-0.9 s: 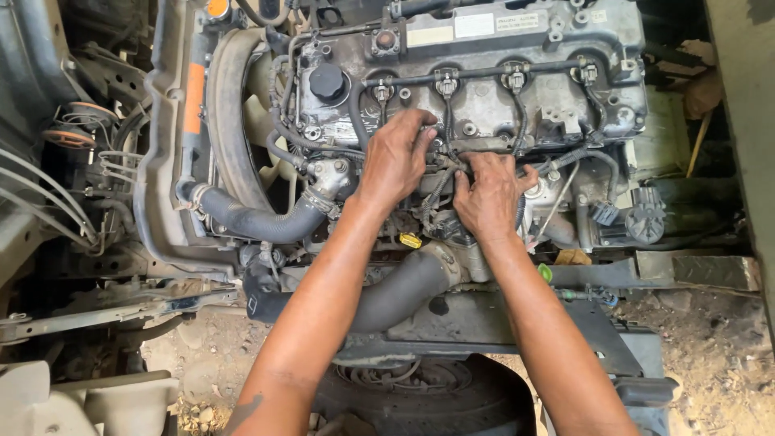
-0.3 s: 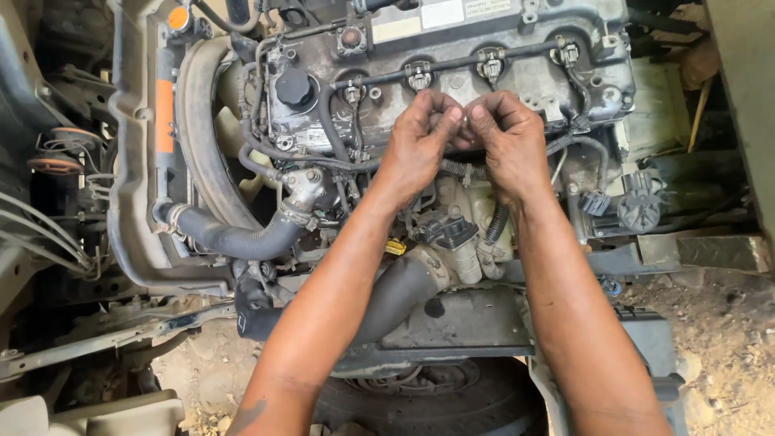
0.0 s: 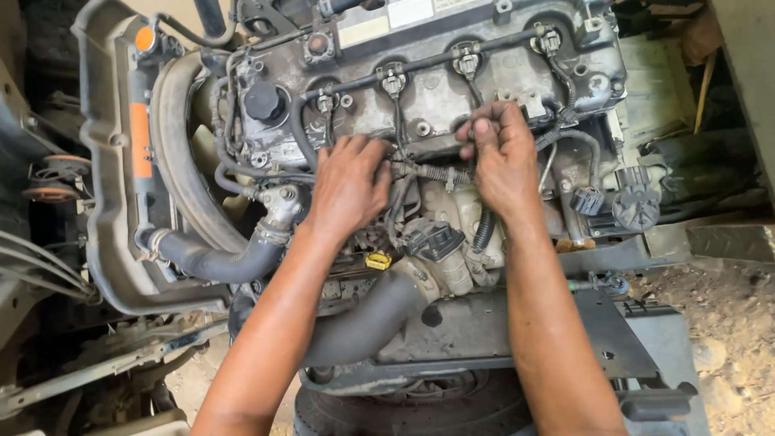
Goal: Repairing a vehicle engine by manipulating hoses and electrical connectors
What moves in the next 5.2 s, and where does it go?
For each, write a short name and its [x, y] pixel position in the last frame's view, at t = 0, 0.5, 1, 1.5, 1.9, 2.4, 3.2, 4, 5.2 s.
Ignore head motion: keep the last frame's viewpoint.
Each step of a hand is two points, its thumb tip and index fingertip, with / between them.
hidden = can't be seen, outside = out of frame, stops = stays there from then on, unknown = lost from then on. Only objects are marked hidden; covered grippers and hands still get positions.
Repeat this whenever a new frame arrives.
small metal bolt: [475, 122] [458, 138] [442, 152] [427, 165] [429, 160] [426, 171] [422, 190] [421, 175] hidden
black corrugated wiring harness: [434, 173] [426, 167] [420, 167] [418, 169] [412, 169] [419, 168] [428, 168] [424, 167] [425, 175]
left hand: [386, 169]/[386, 160] [383, 155]/[382, 154] [387, 157]/[375, 153] [388, 158]/[375, 153] [389, 155]/[381, 149] [390, 150]/[385, 146] [393, 148]/[388, 143] [384, 153]/[376, 146] [400, 184]/[396, 165]
right hand: [482, 122]/[473, 121] [429, 199]/[434, 166] [436, 203]/[430, 168] [431, 163]/[437, 151] [428, 167]/[425, 155] [433, 166]/[437, 159] [429, 193]/[428, 187] [426, 176]/[428, 177] [421, 160]/[417, 161]

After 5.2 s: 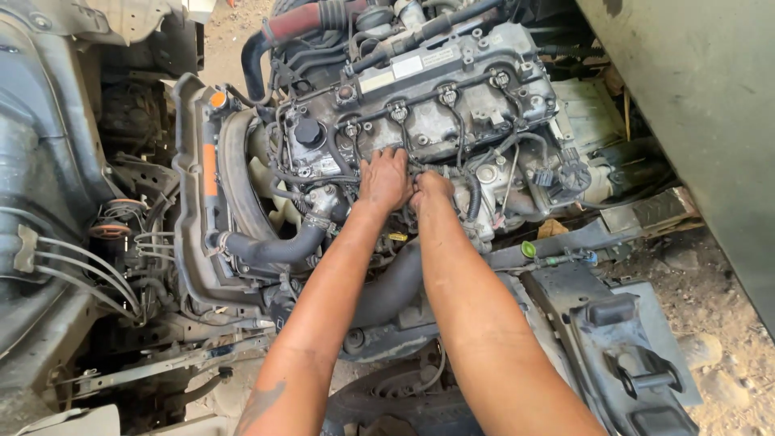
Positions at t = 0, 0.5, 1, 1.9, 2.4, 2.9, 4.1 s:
black corrugated wiring harness: [424, 168] [423, 170] [420, 167] [421, 169] [415, 171] [408, 176] [427, 160]
left hand: [406, 179]/[402, 166] [405, 176]/[398, 159] [405, 173]/[395, 158] [402, 181]/[401, 162] [396, 180]/[401, 162] [399, 177]/[399, 159] [388, 247]/[388, 224]
right hand: [419, 173]/[416, 174] [411, 177]/[413, 179] [418, 171]/[413, 179] [419, 183]/[419, 184] [409, 181]/[403, 180] [399, 187]/[397, 186] [428, 171]/[430, 161]

